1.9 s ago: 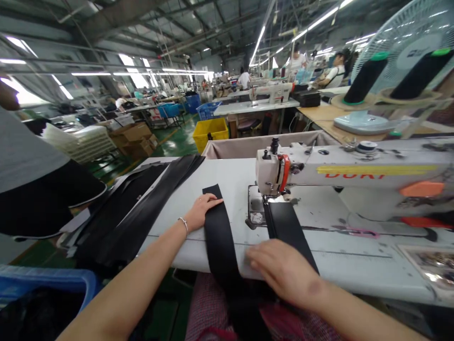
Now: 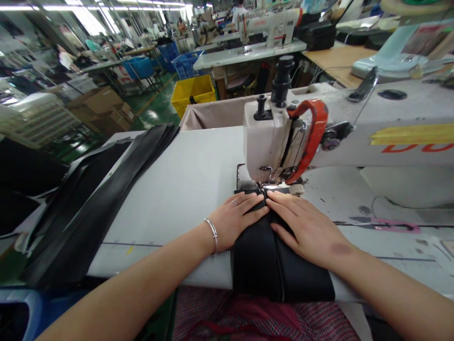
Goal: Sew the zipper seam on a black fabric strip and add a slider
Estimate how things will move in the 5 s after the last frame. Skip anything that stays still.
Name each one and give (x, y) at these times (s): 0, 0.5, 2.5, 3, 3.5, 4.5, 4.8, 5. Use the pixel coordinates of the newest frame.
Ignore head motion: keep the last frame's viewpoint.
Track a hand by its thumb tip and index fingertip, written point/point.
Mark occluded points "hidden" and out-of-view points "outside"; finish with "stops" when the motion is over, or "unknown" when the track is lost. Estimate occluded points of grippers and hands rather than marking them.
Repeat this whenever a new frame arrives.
plain black fabric strip: (254, 270) (253, 275) outside outside (259, 300) (253, 245) (252, 234) (251, 227)
black fabric strip with zipper: (302, 270) (300, 278) outside (315, 334) (305, 295) (293, 243) (292, 235) (289, 227)
left hand: (250, 225)/(270, 210) (248, 224)/(269, 207) (241, 335)/(284, 315) outside/(281, 301) (246, 307)/(275, 260) (244, 257)/(270, 223) (244, 249)/(268, 216) (244, 238)/(267, 208)
right hand: (275, 224)/(267, 202) (273, 221)/(266, 199) outside unknown

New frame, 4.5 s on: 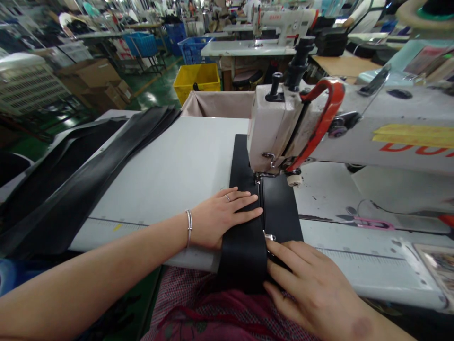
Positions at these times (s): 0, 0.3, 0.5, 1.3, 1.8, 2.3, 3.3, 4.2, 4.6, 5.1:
plain black fabric strip: (245, 232) (245, 222) (245, 215) (247, 201) (246, 201) (245, 203) (245, 193) (241, 168) (241, 158) (242, 156)
black fabric strip with zipper: (284, 232) (284, 224) (282, 217) (285, 240) (283, 233) (287, 229) (284, 208) (279, 187) stops
left hand: (234, 242)/(263, 212) (235, 235)/(263, 206) (236, 225)/(262, 198) (236, 262)/(270, 240) (237, 267)/(268, 241) (259, 331)/outside (236, 297)/(268, 254) (252, 243)/(265, 229) (252, 217)/(264, 205) (248, 220)/(260, 213)
right hand: (272, 280)/(264, 266) (272, 272)/(263, 260) (270, 268)/(262, 255) (270, 204)/(273, 205) (267, 182)/(274, 174) outside/(269, 318) (288, 334)/(268, 313) (274, 253)/(263, 244) (268, 227)/(262, 220) (271, 221)/(264, 213)

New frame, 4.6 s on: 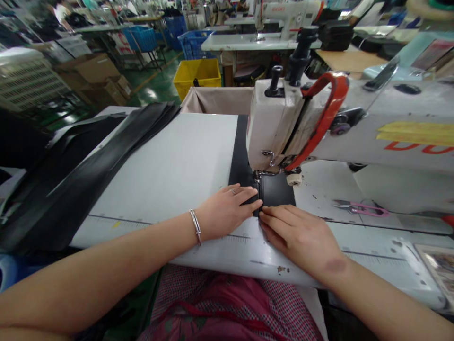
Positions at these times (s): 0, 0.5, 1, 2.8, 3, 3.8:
plain black fabric strip: (240, 156) (241, 154) (240, 147) hidden hidden (212, 268)
black fabric strip with zipper: (277, 185) (278, 186) (274, 182) (273, 179) (249, 144) (250, 242)
right hand: (267, 226)/(261, 219) (270, 220)/(263, 212) (268, 211)/(261, 200) (268, 192)/(263, 180) (273, 199)/(269, 188) outside

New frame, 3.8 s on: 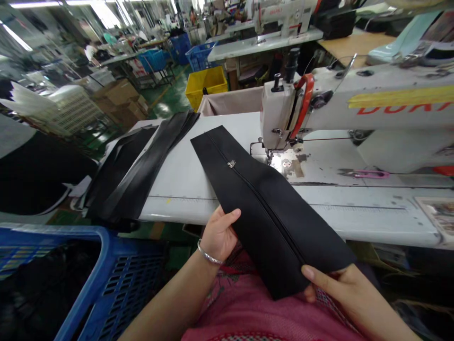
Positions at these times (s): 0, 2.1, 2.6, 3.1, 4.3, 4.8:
plain black fabric strip: (245, 210) (280, 225) (234, 214) (245, 207) (237, 210) (248, 212)
black fabric strip with zipper: (270, 191) (291, 184) (239, 182) (243, 181) (238, 181) (251, 184)
left hand: (240, 210)/(238, 191) (165, 194)/(166, 177) unknown

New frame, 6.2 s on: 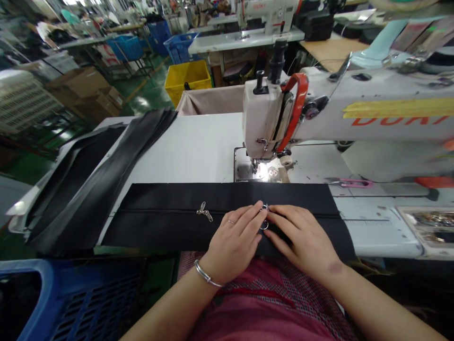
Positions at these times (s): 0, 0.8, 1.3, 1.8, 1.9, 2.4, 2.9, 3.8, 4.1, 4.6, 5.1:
small metal tool with key ring: (265, 216) (270, 231) (273, 230) (273, 229) stops
left hand: (259, 234)/(268, 214) (266, 248)/(272, 228) (266, 246)/(275, 227) (265, 245)/(274, 226) (265, 245)/(274, 226) (266, 244)/(274, 227) (266, 244)/(275, 227) (266, 244)/(275, 227) (270, 246)/(276, 223) stops
right hand: (273, 231)/(266, 215) (282, 247)/(271, 235) (282, 247)/(274, 236) (282, 244)/(273, 235) stops

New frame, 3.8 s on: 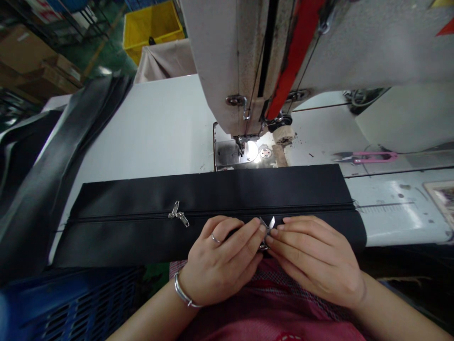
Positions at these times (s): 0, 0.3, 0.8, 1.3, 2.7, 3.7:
plain black fabric strip: (213, 237) (213, 237) (213, 237) (213, 237) (218, 238) (254, 305)
black fabric strip with zipper: (214, 191) (214, 191) (214, 191) (214, 191) (218, 195) (253, 235)
left hand: (257, 252)/(268, 231) (262, 255)/(269, 226) (264, 254)/(271, 224) (265, 254)/(273, 223) (241, 288)/(253, 259) (102, 327)/(102, 308)
right hand: (278, 252)/(267, 245) (278, 252)/(267, 246) (279, 252)/(267, 245) (279, 251)/(266, 246) (334, 273)/(330, 225) unknown

